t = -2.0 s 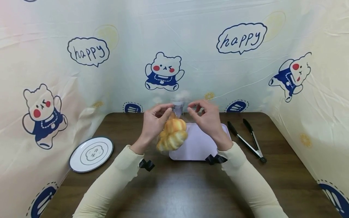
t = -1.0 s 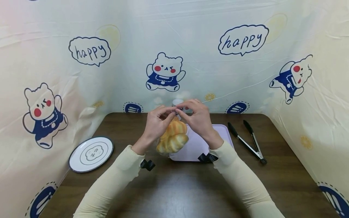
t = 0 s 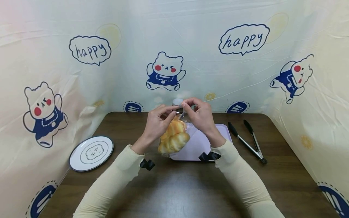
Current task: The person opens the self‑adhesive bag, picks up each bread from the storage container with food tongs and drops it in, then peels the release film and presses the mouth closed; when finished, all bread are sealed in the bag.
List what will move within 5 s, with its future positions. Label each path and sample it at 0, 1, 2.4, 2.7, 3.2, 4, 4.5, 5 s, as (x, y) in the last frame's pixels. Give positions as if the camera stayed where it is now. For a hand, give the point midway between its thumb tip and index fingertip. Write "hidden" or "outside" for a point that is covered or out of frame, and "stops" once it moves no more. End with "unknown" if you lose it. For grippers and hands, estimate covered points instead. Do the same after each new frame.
clear plastic bag of bread: (174, 134) (173, 134) (170, 130) (168, 129) (165, 126) (161, 124) (146, 124) (150, 127)
thin clear release film strip: hidden hidden (205, 101) (210, 100) (214, 102) (220, 104) (236, 114) (252, 138)
left hand: (173, 110) (173, 110) (160, 107) (156, 106) (151, 103) (142, 100) (137, 100) (139, 101)
right hand: (177, 105) (178, 103) (214, 96) (222, 96) (232, 96) (243, 99) (247, 103) (246, 118)

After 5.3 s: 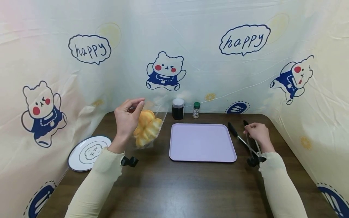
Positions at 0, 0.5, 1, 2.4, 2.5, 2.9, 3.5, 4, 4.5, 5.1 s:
clear plastic bag of bread: (148, 126) (150, 129) (152, 130) (160, 130) (161, 130) (164, 131) (166, 132) (169, 130) (174, 128) (176, 126)
thin clear release film strip: (248, 144) (247, 146) (249, 146) hidden hidden (251, 154) stops
left hand: (139, 101) (141, 102) (141, 103) (152, 105) (153, 106) (157, 108) (159, 110) (156, 108) (156, 107) (158, 110)
right hand: (242, 127) (241, 132) (245, 128) (199, 119) (194, 119) (184, 118) (181, 118) (188, 116) (192, 113) (193, 114)

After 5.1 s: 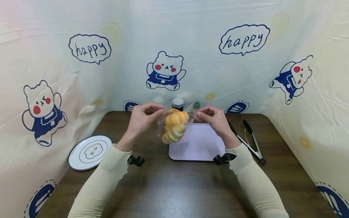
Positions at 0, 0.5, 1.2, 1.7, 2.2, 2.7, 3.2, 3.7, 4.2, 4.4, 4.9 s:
clear plastic bag of bread: (176, 125) (179, 127) (181, 129) (181, 128) (180, 128) (182, 129) (185, 129) (194, 129) (195, 132) (193, 134) (192, 134)
left hand: (158, 109) (155, 109) (151, 110) (153, 113) (155, 113) (155, 114) (155, 116) (161, 118) (175, 113) (181, 116) (179, 120)
right hand: (193, 114) (198, 112) (202, 111) (202, 114) (202, 114) (202, 114) (202, 113) (200, 109) (197, 112) stops

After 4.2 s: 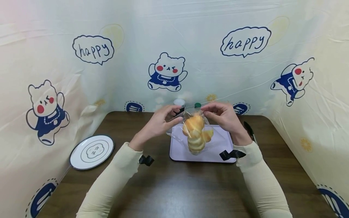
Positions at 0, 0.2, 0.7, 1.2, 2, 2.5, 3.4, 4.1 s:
clear plastic bag of bread: (196, 133) (194, 134) (193, 134) (192, 133) (198, 132) (197, 130) (171, 137) (156, 144)
left hand: (177, 113) (182, 116) (181, 121) (176, 126) (170, 130) (165, 127) (151, 117) (139, 120)
right hand: (199, 112) (198, 115) (197, 114) (199, 113) (203, 111) (206, 108) (193, 121) (195, 123)

